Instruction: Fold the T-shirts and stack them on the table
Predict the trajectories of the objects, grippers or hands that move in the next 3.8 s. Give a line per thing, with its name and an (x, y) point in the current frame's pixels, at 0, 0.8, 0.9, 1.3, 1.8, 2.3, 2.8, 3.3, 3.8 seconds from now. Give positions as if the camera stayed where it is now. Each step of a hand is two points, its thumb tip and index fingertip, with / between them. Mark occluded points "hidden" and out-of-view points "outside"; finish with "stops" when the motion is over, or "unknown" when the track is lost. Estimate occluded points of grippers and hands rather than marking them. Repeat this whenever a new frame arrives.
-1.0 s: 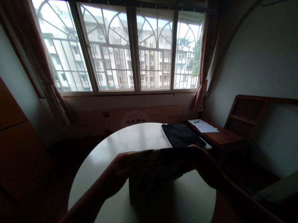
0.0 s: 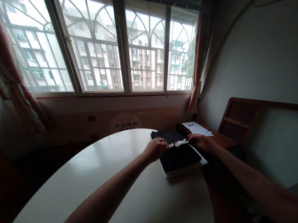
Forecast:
black T-shirt with white and yellow print: (170, 139) (174, 150) stops
right hand: (193, 143)/(189, 141) (202, 157)/(194, 156) (198, 155)/(190, 153) (145, 177)/(139, 165) (128, 182)/(130, 168) unknown

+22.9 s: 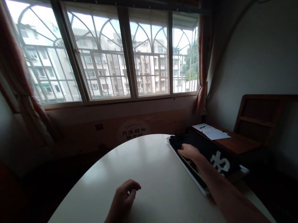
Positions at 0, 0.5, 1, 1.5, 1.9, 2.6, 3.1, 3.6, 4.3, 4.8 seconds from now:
black T-shirt with white and yellow print: (206, 156) (204, 158) (133, 192) (153, 213) (141, 207) (139, 162) (156, 185) (161, 194) (150, 205) (162, 183)
right hand: (179, 150)/(182, 152) (180, 135)/(180, 138) (161, 213)/(148, 201) (164, 176)/(153, 164) (164, 181)/(150, 171) unknown

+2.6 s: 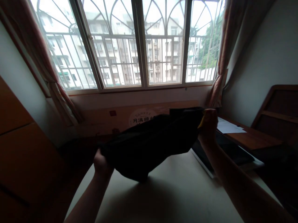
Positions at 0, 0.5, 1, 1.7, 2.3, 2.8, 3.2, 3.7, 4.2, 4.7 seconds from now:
black T-shirt with white and yellow print: (151, 141) (168, 159) (170, 169) (161, 173) (173, 159) (171, 170) (172, 167) (164, 166) (170, 168) (171, 168)
left hand: (104, 143)/(112, 141) (105, 148)/(100, 146) (158, 203)/(155, 189) (142, 154)/(142, 154) (150, 166)/(147, 146) unknown

